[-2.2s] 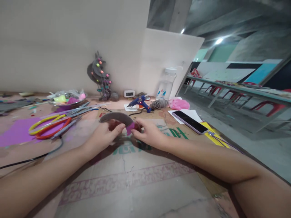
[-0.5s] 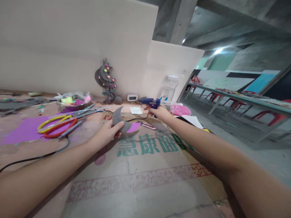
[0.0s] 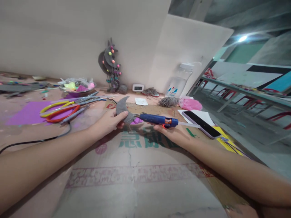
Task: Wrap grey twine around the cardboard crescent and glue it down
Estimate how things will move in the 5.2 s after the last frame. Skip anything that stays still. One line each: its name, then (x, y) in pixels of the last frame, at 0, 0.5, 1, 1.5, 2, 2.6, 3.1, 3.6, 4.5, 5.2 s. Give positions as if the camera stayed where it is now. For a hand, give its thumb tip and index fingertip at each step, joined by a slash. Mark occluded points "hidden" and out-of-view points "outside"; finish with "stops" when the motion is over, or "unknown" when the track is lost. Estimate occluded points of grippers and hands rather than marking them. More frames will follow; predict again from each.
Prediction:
blue hot glue gun: (157, 120) (155, 125) (154, 126) (154, 126) (155, 124) (156, 122) (157, 119) (158, 114) (151, 94) (152, 97)
grey twine strand: (170, 130) (170, 130) (170, 130) (170, 130) (170, 130) (170, 130) (170, 130) (170, 130) (170, 130) (154, 128)
left hand: (129, 112)/(125, 120) (129, 113)/(126, 120) (128, 113)/(124, 121) (128, 113)/(124, 121) (129, 113)/(125, 122) (129, 112)/(125, 120) (130, 113)/(127, 120) (131, 114)/(125, 122) (131, 113)/(125, 101) (127, 111)/(127, 113)
right hand: (153, 126)/(154, 126) (150, 131)/(154, 129) (149, 132)/(155, 131) (150, 132)/(154, 130) (150, 129)/(153, 128) (151, 127)/(154, 125) (152, 123)/(155, 122) (154, 117)/(155, 120) (149, 97)/(152, 101) (140, 133)/(141, 127)

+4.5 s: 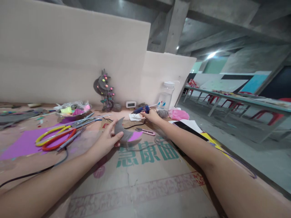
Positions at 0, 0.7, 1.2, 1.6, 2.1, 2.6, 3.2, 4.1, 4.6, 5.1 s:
grey twine strand: (159, 141) (146, 141) (137, 142) (140, 132) (139, 133) (139, 135) (137, 134) (138, 135) stops
left hand: (125, 131)/(119, 120) (122, 130)/(122, 131) (129, 141)/(123, 133) (129, 141)/(122, 136) (126, 138)/(123, 134) (122, 133)/(123, 130) (126, 135)/(127, 133) (130, 142)/(132, 134) (128, 142)/(130, 136) (128, 143)/(129, 138)
right hand: (141, 113)/(144, 115) (135, 149)/(136, 142) (139, 142)/(135, 143) (142, 131)/(141, 132) (139, 135)/(138, 139) (138, 137)/(139, 138) (139, 134)/(136, 136) (138, 137)/(140, 142) stops

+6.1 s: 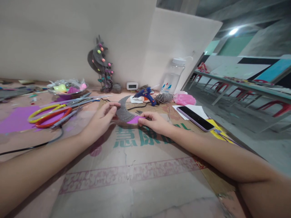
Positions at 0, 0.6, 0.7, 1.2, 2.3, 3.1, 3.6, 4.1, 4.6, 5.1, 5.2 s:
twine-wrapped purple cardboard crescent: (123, 113) (126, 116) (126, 116) (131, 116) (126, 118) (125, 113) stops
grey twine strand: (139, 118) (139, 119) (139, 119) (139, 119) (136, 121) (136, 123) (137, 120) (137, 121) (137, 122) (137, 119) (138, 117)
left hand: (118, 108)/(122, 107) (120, 111)/(122, 108) (119, 111)/(121, 108) (122, 113)/(124, 109) (125, 116)/(126, 109) (124, 114)/(122, 107) (128, 117)/(127, 104) (129, 118)/(128, 106) (130, 120)/(130, 106) (129, 118)/(129, 106) (128, 117)/(128, 106)
right hand: (138, 120)/(139, 124) (138, 120)/(139, 125) (137, 120)/(138, 125) (139, 119)/(138, 122) (137, 122)/(137, 125) (135, 125)/(137, 126) (137, 122)/(138, 118) (138, 122)/(136, 123) (136, 124)/(136, 127) (138, 119)/(136, 122) (139, 117)/(138, 118)

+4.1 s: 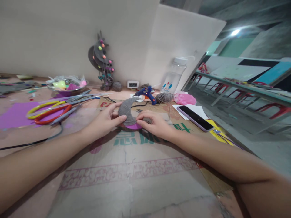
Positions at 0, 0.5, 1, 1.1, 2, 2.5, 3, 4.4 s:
grey twine strand: (137, 119) (137, 120) (137, 117) (139, 115) (137, 120) (138, 118) (138, 119) (145, 110)
right hand: (138, 121)/(136, 122) (136, 123)/(137, 125) (139, 117)/(136, 121) (140, 115)/(139, 116) (136, 121)/(138, 124) (139, 119)/(136, 123) (139, 121)/(137, 124) (149, 103)/(145, 108)

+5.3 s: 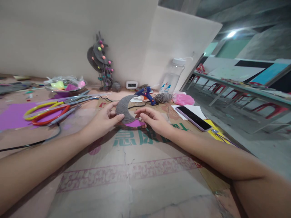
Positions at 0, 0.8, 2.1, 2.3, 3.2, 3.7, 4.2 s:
twine-wrapped purple cardboard crescent: (123, 111) (118, 107) (117, 107) (117, 107) (121, 109) (118, 106) (118, 106)
grey twine strand: (137, 115) (138, 119) (140, 127) (139, 128) (136, 118) (149, 124) (149, 124)
left hand: (127, 114)/(127, 104) (122, 109)/(121, 101) (120, 108)/(119, 100) (120, 108)/(119, 100) (125, 112)/(124, 107) (122, 109)/(120, 105) (123, 109)/(121, 106)
right hand: (140, 114)/(135, 113) (138, 117)/(138, 123) (140, 143)/(145, 142) (140, 131)/(141, 131) (137, 119)/(138, 121) (150, 103)/(150, 104) (145, 100)/(147, 96)

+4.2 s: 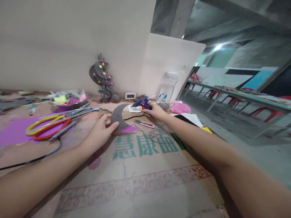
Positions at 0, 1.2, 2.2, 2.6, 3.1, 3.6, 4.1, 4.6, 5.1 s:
blue hot glue gun: (142, 104) (149, 122) (146, 124) (146, 124) (146, 124) (148, 119) (148, 105) (144, 105) (144, 107)
grey twine strand: (151, 134) (151, 134) (151, 134) (151, 134) (151, 134) (151, 134) (151, 134) (151, 134) (143, 131)
right hand: (143, 111)/(145, 107) (146, 127)/(148, 127) (145, 129)/(149, 129) (144, 128)/(149, 129) (144, 128)/(149, 129) (146, 123)/(148, 126) (146, 108)/(148, 108) (147, 111)/(149, 107) (135, 127)/(132, 118)

